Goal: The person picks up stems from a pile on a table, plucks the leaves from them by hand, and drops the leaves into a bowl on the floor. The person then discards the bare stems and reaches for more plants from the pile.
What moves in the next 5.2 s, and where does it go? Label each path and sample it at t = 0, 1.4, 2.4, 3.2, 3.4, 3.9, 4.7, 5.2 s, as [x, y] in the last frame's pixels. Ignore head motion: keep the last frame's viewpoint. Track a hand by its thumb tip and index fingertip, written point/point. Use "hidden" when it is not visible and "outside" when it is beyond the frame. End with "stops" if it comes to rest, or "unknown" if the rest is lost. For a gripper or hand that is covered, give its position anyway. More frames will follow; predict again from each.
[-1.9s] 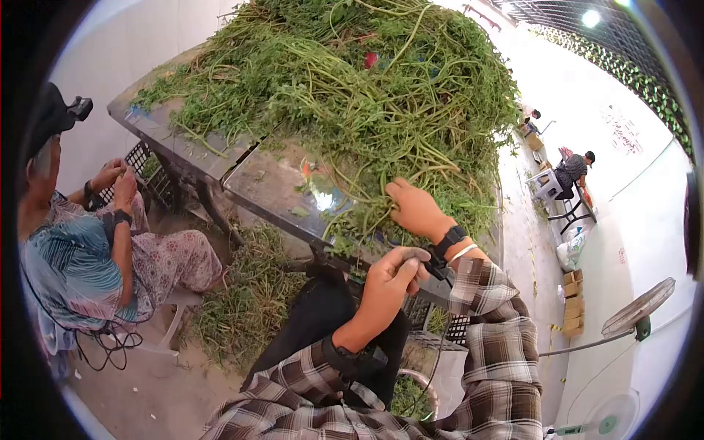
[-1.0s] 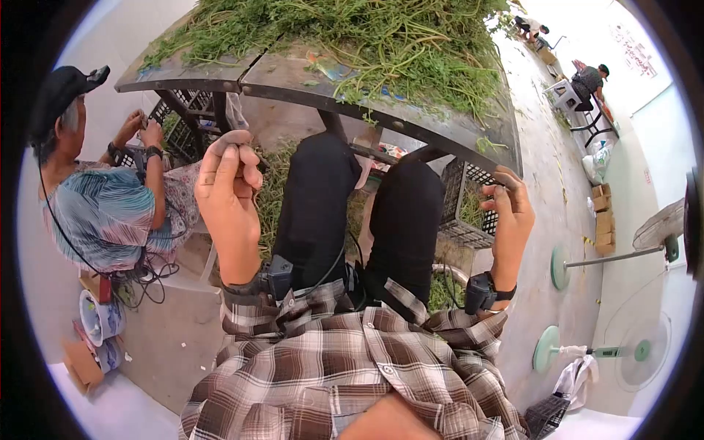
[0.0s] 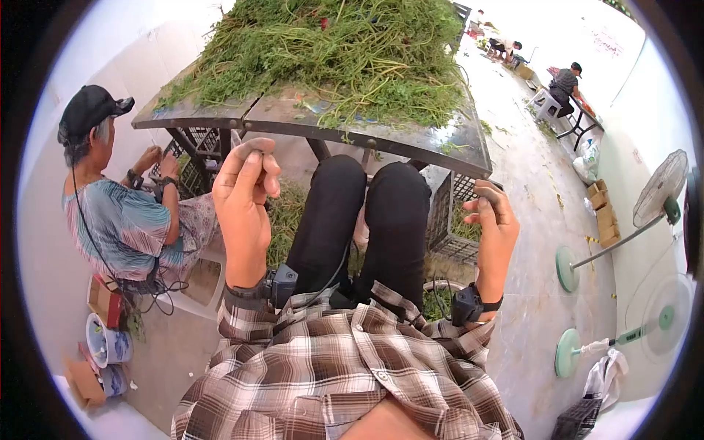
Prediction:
small leafy sprig: hidden [330, 116] [330, 116] [330, 116] [331, 112] [334, 99] [336, 90] [336, 89]
left hand: [254, 154]/[268, 144] [304, 105]/[307, 98] [321, 89]/[323, 86] [319, 96]/[316, 95] [327, 100]/[321, 99] [329, 88]/[328, 92] [332, 86]/[334, 95] [329, 87]/[333, 94]
right hand: [484, 199]/[478, 190] [349, 71]/[341, 72] [345, 94]/[338, 96] [349, 93]/[344, 94] [347, 95]/[341, 95] stops

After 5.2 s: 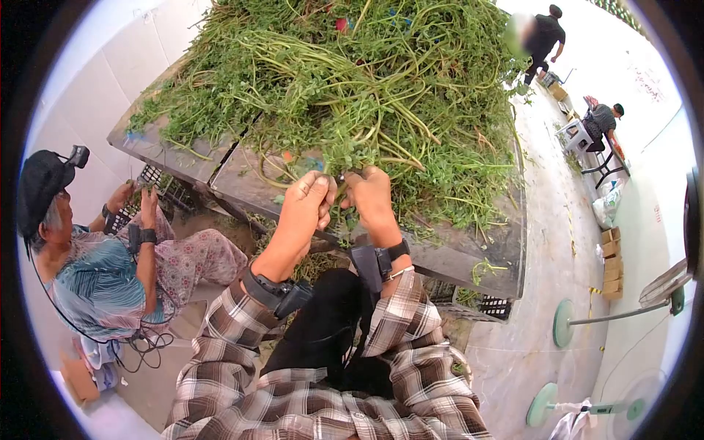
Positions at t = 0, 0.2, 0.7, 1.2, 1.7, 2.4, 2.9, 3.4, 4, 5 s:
small leafy sprig: [339, 168] [330, 169] [333, 171] [339, 169] [341, 171] [327, 181] [336, 179] [324, 178] [307, 185] [263, 201]
left hand: [326, 176]/[332, 189] [311, 168]/[320, 178] [308, 163]/[318, 174] [328, 164]/[329, 184] [331, 166]/[329, 185] [311, 167]/[322, 171] [320, 183]/[329, 187] [296, 185]/[292, 161] [283, 192]/[285, 180] [232, 194]/[243, 195]
right hand: [349, 173]/[346, 178] [341, 174]/[336, 175] [344, 170]/[338, 167] [347, 186]/[348, 176] [347, 188]/[349, 180] [342, 175]/[341, 174] [369, 157]/[370, 171] [323, 197]/[325, 198] [334, 179]/[329, 174] [358, 168]/[351, 163]

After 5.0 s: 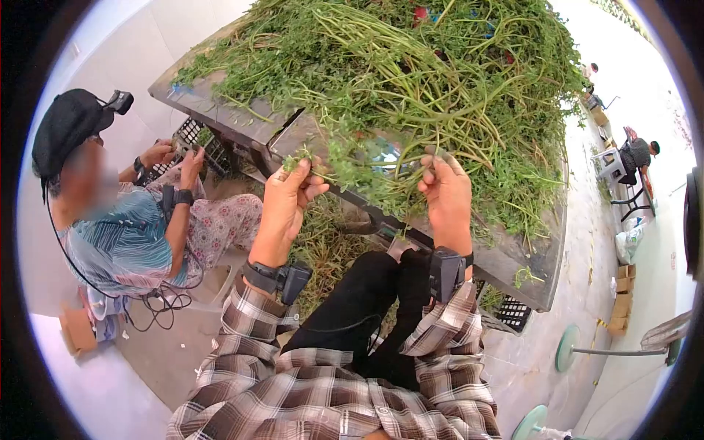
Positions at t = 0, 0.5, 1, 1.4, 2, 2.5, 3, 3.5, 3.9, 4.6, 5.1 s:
small leafy sprig: [336, 173] [322, 180] [259, 210] [293, 223] [337, 235] [526, 378] hidden hidden hidden hidden hidden
long thick leafy stem: hidden hidden hidden hidden hidden hidden hidden hidden hidden [525, 85] [558, 64]
left hand: [304, 160]/[314, 162] [297, 170]/[309, 171] [251, 199]/[262, 199] [277, 209]/[286, 210] [326, 235]/[331, 223] [370, 249]/[376, 228] [364, 241]/[368, 226] [346, 237]/[357, 228] [320, 218]/[332, 212] [330, 165]/[322, 143] [348, 151]/[343, 133]
right hand: [436, 158]/[429, 151] [393, 168]/[386, 162] [395, 171]/[385, 170] [377, 183]/[366, 180] [364, 269]/[366, 260] [522, 386]/[516, 384] [504, 386]/[505, 381] [565, 218]/[556, 206] [504, 111]/[498, 111] [538, 71]/[524, 68] [585, 58]/[573, 53]

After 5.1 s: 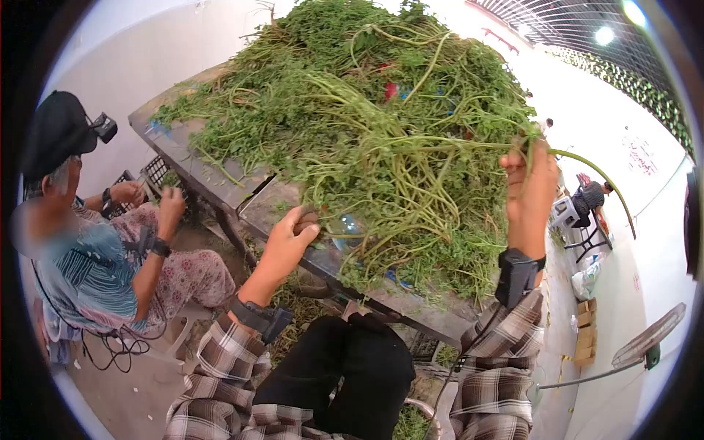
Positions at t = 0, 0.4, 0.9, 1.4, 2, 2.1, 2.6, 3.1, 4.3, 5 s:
long thick leafy stem: [512, 147] [480, 182] [435, 205] [321, 276] [298, 274] [298, 278] [314, 293] [316, 283] [303, 250] [299, 254]
left hand: [315, 226]/[311, 207] [310, 246]/[309, 230] [326, 284]/[328, 265] [276, 294]/[326, 315] [258, 332]/[270, 343] [262, 337]/[273, 345] [278, 339]/[277, 329] [273, 344]/[273, 333] [276, 301]/[276, 292] [270, 309]/[269, 306]
right hand: [537, 140]/[527, 135] [468, 178]/[459, 178] [412, 214]/[406, 222] [334, 273]/[339, 269] [393, 267]/[398, 246] [455, 215]/[468, 195] [316, 325]/[326, 311] [321, 279]/[329, 283] [303, 262]/[293, 262] [344, 249]/[338, 251]

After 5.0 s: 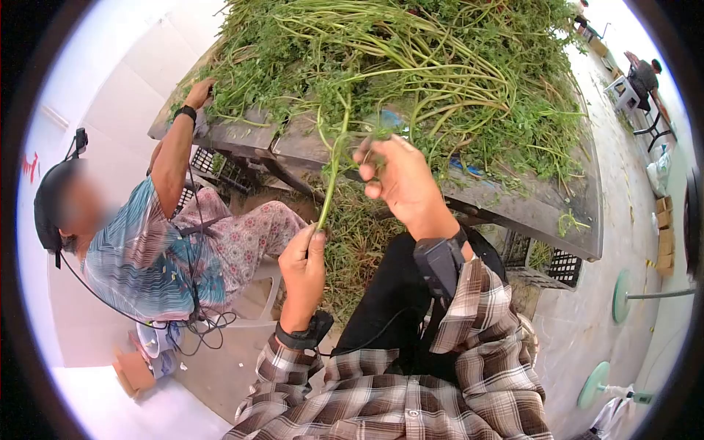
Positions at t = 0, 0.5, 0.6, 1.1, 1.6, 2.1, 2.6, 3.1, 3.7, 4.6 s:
long thick leafy stem: [336, 165] [345, 161] [348, 161] [341, 157] [417, 143] [527, 128] [518, 136] [366, 155] [350, 165] [358, 153]
left hand: [319, 233]/[319, 231] [325, 234]/[319, 223] [327, 234]/[322, 223] [319, 235]/[320, 226] [348, 196]/[333, 151] [381, 128]/[376, 91] [376, 118]/[370, 87] [365, 193]/[368, 178] [327, 188]/[341, 209] [344, 183]/[354, 206]
right hand: [378, 140]/[373, 145] [353, 156]/[368, 167] [359, 153]/[365, 165] [369, 139]/[363, 143] [416, 110]/[405, 118] [538, 108]/[525, 109] [528, 114]/[517, 116] [375, 148]/[368, 164] [358, 176]/[360, 185] [481, 109]/[469, 109]

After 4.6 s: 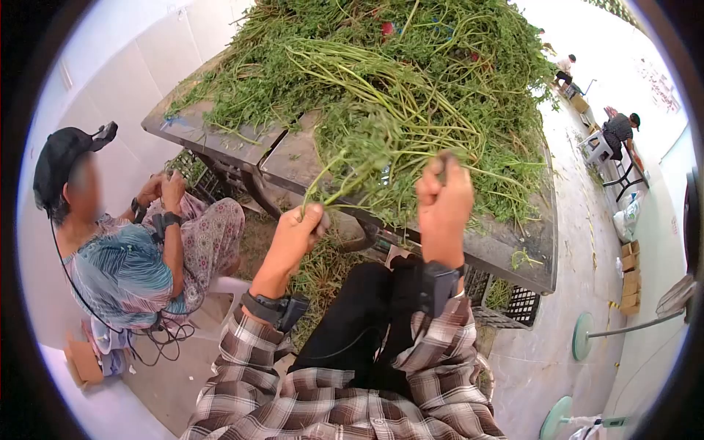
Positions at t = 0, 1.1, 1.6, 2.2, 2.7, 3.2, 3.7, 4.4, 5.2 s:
long thick leafy stem: [341, 181] [317, 173] [326, 184] [325, 193] [316, 188] [317, 183] [321, 191] [333, 193] [328, 189]
left hand: [325, 206]/[330, 228] [285, 202]/[297, 224] [315, 213]/[318, 216] [324, 234]/[328, 224] [329, 221]/[327, 230] [329, 219]/[328, 225] [338, 217]/[340, 223] [343, 233]/[341, 243] [335, 220]/[339, 228]
right hand: [451, 156]/[441, 155] [344, 199]/[353, 208] [335, 213]/[333, 214] [355, 198]/[361, 214] [333, 210]/[330, 218] [349, 197]/[345, 210] [376, 181]/[364, 194] [349, 198]/[349, 202] [363, 197]/[360, 201]

